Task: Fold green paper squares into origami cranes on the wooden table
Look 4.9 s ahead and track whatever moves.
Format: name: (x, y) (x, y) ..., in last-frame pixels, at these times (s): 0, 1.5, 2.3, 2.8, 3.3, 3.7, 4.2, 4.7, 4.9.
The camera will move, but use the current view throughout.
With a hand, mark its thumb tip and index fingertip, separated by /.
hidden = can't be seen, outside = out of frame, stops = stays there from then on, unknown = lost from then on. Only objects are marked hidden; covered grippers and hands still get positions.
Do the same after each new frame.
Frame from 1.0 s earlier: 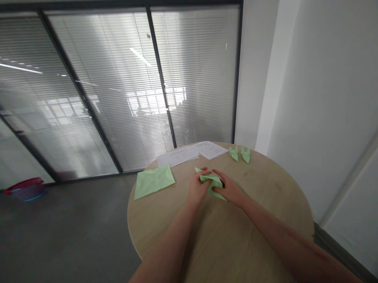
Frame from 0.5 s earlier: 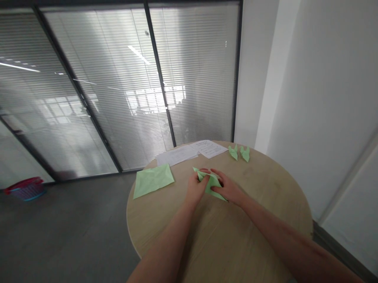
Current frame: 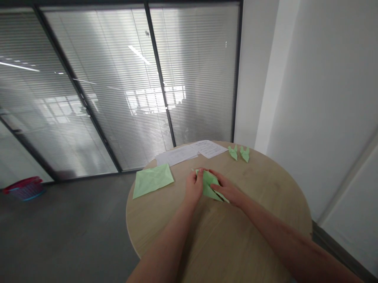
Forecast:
green paper, partly folded crane: (210, 184) (209, 198) (210, 187) (211, 183) (210, 185) (208, 183) (212, 184) stops
left hand: (202, 169)/(207, 172) (201, 169)/(205, 174) (212, 177)/(211, 184) (213, 180)/(212, 181) stops
right hand: (211, 183)/(209, 172) (208, 189)/(212, 194) (212, 180)/(213, 187) (212, 182)/(212, 184) (211, 185)/(212, 187) (210, 184)/(211, 187) (210, 186)/(213, 190) (211, 185)/(212, 190) (212, 184)/(211, 186)

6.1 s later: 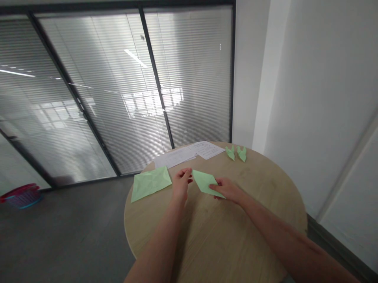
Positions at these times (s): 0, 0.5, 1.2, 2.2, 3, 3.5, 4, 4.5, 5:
green paper, partly folded crane: (207, 183) (209, 181) (206, 180) (210, 186) (210, 190) (214, 181) (215, 179) (214, 179) (211, 182)
left hand: (192, 169)/(191, 172) (201, 173)/(203, 177) (206, 178)/(206, 180) (211, 181)/(211, 183) (210, 179)/(210, 178) (206, 180)/(206, 178) (208, 178)/(208, 181) (210, 180)/(208, 181) (212, 180)/(209, 183)
right hand: (207, 187)/(208, 190) (209, 183)/(210, 187) (214, 177)/(211, 176) (209, 184)/(211, 182) (208, 186)/(211, 192) (213, 178)/(214, 183) (214, 176)/(213, 180) (213, 178)/(216, 183) (211, 181)/(212, 184)

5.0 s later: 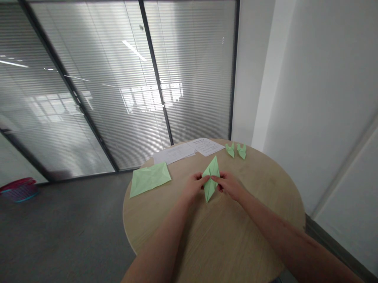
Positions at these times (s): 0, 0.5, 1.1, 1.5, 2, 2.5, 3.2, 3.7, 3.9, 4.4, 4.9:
green paper, partly folded crane: (211, 178) (210, 181) (212, 178) (215, 174) (214, 169) (205, 168) (206, 175) (206, 176) (207, 178) (206, 179) (206, 184)
left hand: (211, 176)/(208, 179) (209, 174)/(207, 180) (209, 174)/(209, 179) (211, 179)/(210, 184) (212, 178)/(214, 171) (211, 174)/(212, 172) (208, 172)/(209, 175) (210, 173)/(210, 176) (210, 173)/(210, 178) (210, 173)/(209, 177) (207, 171)/(206, 173)
right hand: (210, 177)/(212, 181) (209, 181)/(212, 185) (211, 178)/(214, 182) (214, 174)/(216, 178) (212, 173)/(214, 179) (212, 179)/(205, 172) (212, 176)/(212, 174) (210, 177)/(211, 172) (209, 177)/(210, 174) (207, 180)/(206, 180) (206, 183)/(209, 188)

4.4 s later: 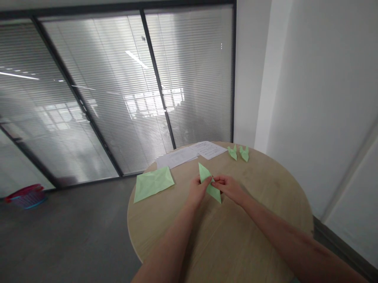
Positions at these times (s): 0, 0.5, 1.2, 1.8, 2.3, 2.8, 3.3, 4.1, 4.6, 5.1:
green paper, partly folded crane: (210, 183) (210, 188) (211, 188) (217, 181) (218, 179) (213, 180) (214, 182) (214, 181) (214, 185) (214, 186)
left hand: (213, 177)/(212, 181) (210, 174)/(210, 177) (212, 175)/(212, 178) (204, 171)/(204, 172) (214, 180)/(213, 177) (213, 177)/(212, 180) (212, 179)/(207, 175) (212, 178)/(209, 184) (207, 175)/(207, 178) (206, 173)/(206, 177)
right hand: (211, 184)/(209, 183) (210, 187)/(213, 192) (209, 188)/(213, 191) (214, 178)/(215, 177) (216, 176)/(215, 177) (215, 178)/(211, 179) (212, 181)/(210, 182) (213, 178)/(211, 182) (212, 184)/(210, 185) (211, 185)/(209, 186)

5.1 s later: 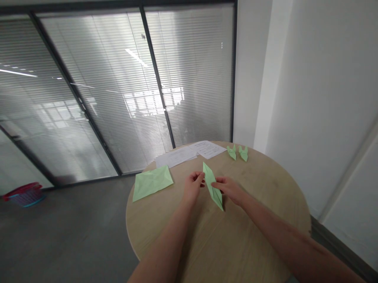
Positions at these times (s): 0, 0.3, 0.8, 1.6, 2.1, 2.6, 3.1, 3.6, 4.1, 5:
green paper, partly folded crane: (213, 186) (214, 182) (217, 178) (216, 178) (218, 175) (217, 175) (217, 176) (218, 175) (218, 174) (215, 179)
left hand: (205, 173)/(205, 177) (208, 173)/(207, 177) (213, 182)/(212, 187) (213, 184)/(213, 189) (214, 184)/(214, 187) (212, 186)/(212, 192) (211, 186)/(212, 191) (211, 186)/(212, 189) (211, 183)/(212, 187) (212, 179)/(212, 183)
right hand: (210, 184)/(207, 186) (212, 180)/(211, 182) (215, 176)/(215, 179) (214, 177)/(215, 181) (216, 174)/(218, 178) (215, 176)/(217, 180) (215, 176)/(216, 180) (217, 175)/(216, 177) (217, 174)/(217, 177) (213, 178)/(212, 181)

